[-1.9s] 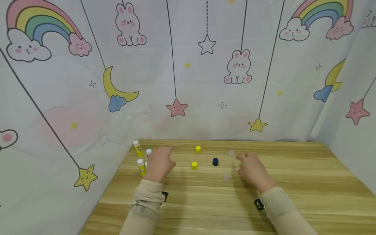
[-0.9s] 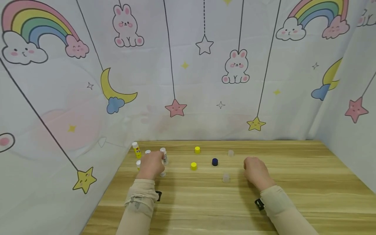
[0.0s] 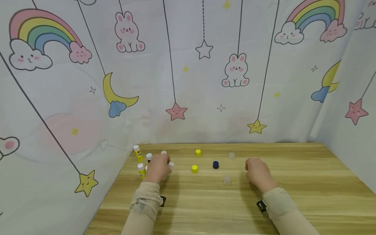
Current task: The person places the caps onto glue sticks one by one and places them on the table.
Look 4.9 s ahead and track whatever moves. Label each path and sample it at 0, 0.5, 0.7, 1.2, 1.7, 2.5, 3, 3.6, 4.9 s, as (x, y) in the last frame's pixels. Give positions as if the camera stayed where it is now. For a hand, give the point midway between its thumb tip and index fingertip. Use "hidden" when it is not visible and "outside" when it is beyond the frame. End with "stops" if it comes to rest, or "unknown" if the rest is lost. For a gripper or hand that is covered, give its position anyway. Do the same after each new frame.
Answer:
white glue stick: (170, 166) (173, 163) (175, 162) (173, 158) (175, 156) (195, 152) (202, 155) (206, 157) (208, 159)
clear plastic cap: hidden hidden hidden (242, 159) (238, 159) (233, 160) (229, 157) (225, 154) (216, 158)
left hand: (166, 166) (170, 164) (172, 163) (171, 160) (174, 156) (193, 152) (201, 157) (204, 158) (205, 160)
right hand: (245, 170) (244, 166) (244, 164) (233, 159) (231, 159) (225, 160) (222, 156) (219, 152) (209, 155)

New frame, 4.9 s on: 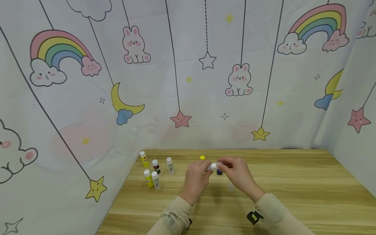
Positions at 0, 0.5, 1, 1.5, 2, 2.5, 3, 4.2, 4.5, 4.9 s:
white glue stick: (211, 167) (212, 168) (214, 170) (212, 171) (211, 170) (212, 174) (222, 179) (258, 191) (268, 193) (286, 192)
clear plastic cap: (219, 165) (219, 167) (218, 169) (215, 170) (215, 168) (218, 169) (231, 173) (267, 184) (277, 186) (294, 183)
left hand: (209, 167) (211, 169) (212, 170) (210, 172) (209, 171) (202, 167) (184, 159) (173, 153) (172, 151) (171, 151)
right hand: (213, 162) (213, 164) (212, 165) (209, 167) (208, 166) (211, 167) (223, 172) (256, 182) (266, 184) (282, 184)

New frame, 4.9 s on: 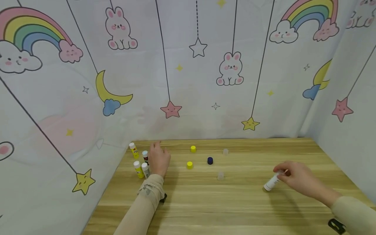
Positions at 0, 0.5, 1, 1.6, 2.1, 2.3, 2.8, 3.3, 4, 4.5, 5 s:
white glue stick: (273, 181) (289, 178) (301, 175) (310, 178) stops
white glue stick: hidden hidden (161, 152) (161, 153) (163, 153) (164, 152) (166, 150) (169, 150) (176, 148) (180, 150) (183, 151)
clear plastic cap: (281, 173) (296, 170) (307, 167) (314, 169) (314, 169) hidden hidden hidden (315, 171) stops
left hand: (161, 143) (160, 144) (158, 150) (159, 155) (163, 155) (163, 153) (165, 150) (168, 150) (174, 149) (178, 151) (180, 152)
right hand: (269, 174) (284, 170) (296, 167) (304, 169) (302, 168) (299, 165) (278, 155) (259, 150) (239, 149) (233, 147) (224, 147)

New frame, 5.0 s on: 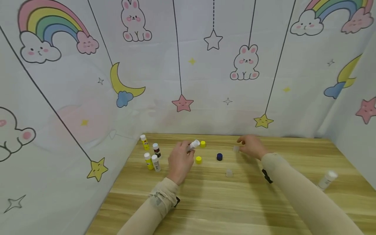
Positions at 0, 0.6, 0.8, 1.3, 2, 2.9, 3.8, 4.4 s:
white glue stick: (193, 146) (194, 148) (194, 149) (196, 150) (201, 150) (207, 150) (210, 152) (211, 153)
clear plastic cap: (236, 149) (234, 148) (234, 148) (232, 148) (230, 149) (228, 147) (222, 149) (220, 150)
left hand: (190, 147) (190, 150) (190, 151) (193, 151) (197, 151) (202, 152) (205, 152) (206, 154)
right hand: (234, 144) (229, 148) (229, 148) (226, 148) (224, 149) (222, 146) (216, 149) (215, 150)

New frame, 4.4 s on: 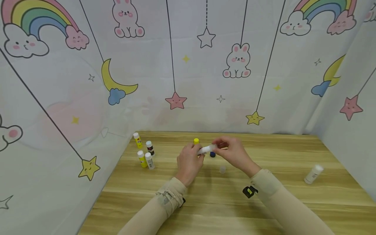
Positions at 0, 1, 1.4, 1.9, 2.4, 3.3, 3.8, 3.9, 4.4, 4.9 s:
white glue stick: (204, 150) (207, 152) (207, 152) (208, 153) (210, 154) (210, 154) (213, 157) (215, 158) (223, 162) (235, 164)
clear plastic cap: (213, 147) (213, 150) (213, 151) (213, 152) (214, 153) (217, 151) (221, 153) (223, 154) (233, 158) (244, 161)
left hand: (200, 151) (203, 152) (203, 154) (204, 154) (204, 156) (204, 155) (200, 155) (199, 155) (193, 155) (190, 155)
right hand: (209, 146) (209, 149) (208, 150) (209, 150) (209, 151) (212, 151) (216, 153) (218, 154) (228, 157) (239, 160)

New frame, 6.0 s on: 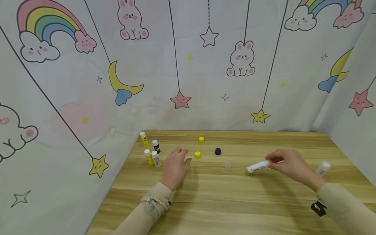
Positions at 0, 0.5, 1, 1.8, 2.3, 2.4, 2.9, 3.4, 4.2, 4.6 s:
white glue stick: (258, 166) (264, 167) (269, 169) (276, 170) (279, 171) (280, 171) (285, 170) (294, 171) (305, 171) (305, 170)
white glue stick: (156, 159) (156, 159) (156, 159) (156, 159) (156, 159) (156, 159) (157, 151) (159, 149) stops
clear plastic cap: (267, 163) (274, 163) (279, 164) (285, 166) (288, 166) (289, 166) (294, 166) (302, 165) (312, 163) (311, 162)
left hand: (187, 155) (180, 152) (169, 152) (162, 154) (155, 154) (155, 155) (156, 152) (161, 149) (165, 150) (164, 151)
right hand: (261, 161) (267, 161) (271, 163) (278, 164) (281, 165) (282, 165) (285, 165) (294, 164) (303, 163) (300, 163)

